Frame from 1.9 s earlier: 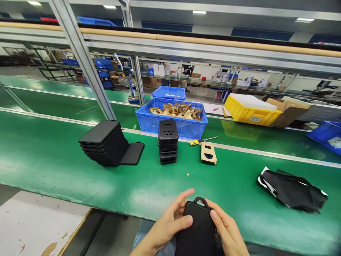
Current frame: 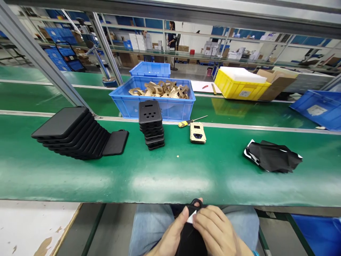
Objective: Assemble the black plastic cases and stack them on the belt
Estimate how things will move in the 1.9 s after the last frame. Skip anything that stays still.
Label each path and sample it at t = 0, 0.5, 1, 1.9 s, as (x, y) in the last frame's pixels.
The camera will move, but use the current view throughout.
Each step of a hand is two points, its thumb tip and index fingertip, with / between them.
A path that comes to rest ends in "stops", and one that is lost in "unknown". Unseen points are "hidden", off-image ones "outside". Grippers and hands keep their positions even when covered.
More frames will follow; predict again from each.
black plastic case: (191, 235) (184, 225) (133, 180) (131, 112)
black and white film sheet: (192, 219) (190, 228) (281, 158) hidden
right hand: (204, 229)/(192, 225) (204, 240)/(197, 235) (287, 159)/(296, 157) (152, 121)/(143, 114)

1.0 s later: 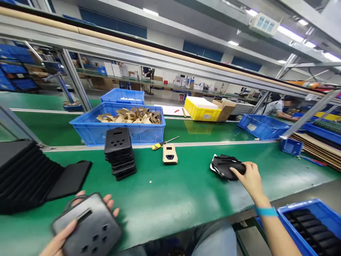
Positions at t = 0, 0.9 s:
black plastic case: (88, 229) (107, 146)
left hand: (87, 216)/(88, 195) (88, 178)/(80, 171)
right hand: (234, 168)/(241, 165) (119, 152)/(108, 146)

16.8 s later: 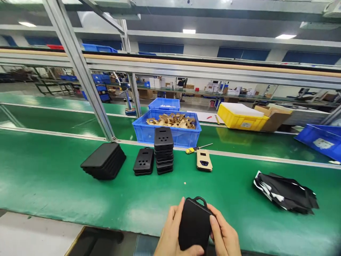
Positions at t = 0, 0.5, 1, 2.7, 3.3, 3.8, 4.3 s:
black plastic case: (194, 227) (200, 253) outside (169, 232) (137, 161) (144, 156) (144, 156)
black plastic case: (100, 155) (100, 155) (100, 155) (100, 155) (100, 155) (100, 158) (156, 185)
black and white film sheet: hidden hidden hidden (201, 237) (268, 182) stops
left hand: (200, 248)/(185, 200) outside/(214, 248) outside (165, 225)/(159, 202) (135, 151)/(130, 146) (128, 146)/(122, 137) (165, 194)/(145, 163)
right hand: (209, 216)/(203, 206) (208, 249)/(201, 246) (208, 254)/outside outside unknown

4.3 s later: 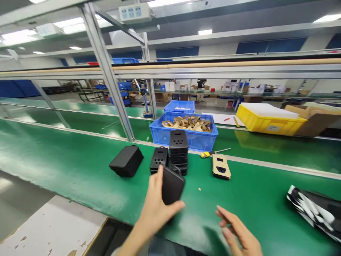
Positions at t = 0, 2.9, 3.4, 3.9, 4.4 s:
black plastic case: (170, 188) (170, 237) (153, 163) (159, 156) (159, 156)
black plastic case: (124, 156) (124, 156) (124, 156) (124, 161) (191, 212)
black and white film sheet: hidden outside (315, 210) stops
left hand: (179, 198)/(160, 165) (165, 224)/(160, 199) (156, 151)/(148, 145) (143, 150)/(136, 141) (201, 229)/(181, 184)
right hand: (224, 229)/(220, 211) outside unknown

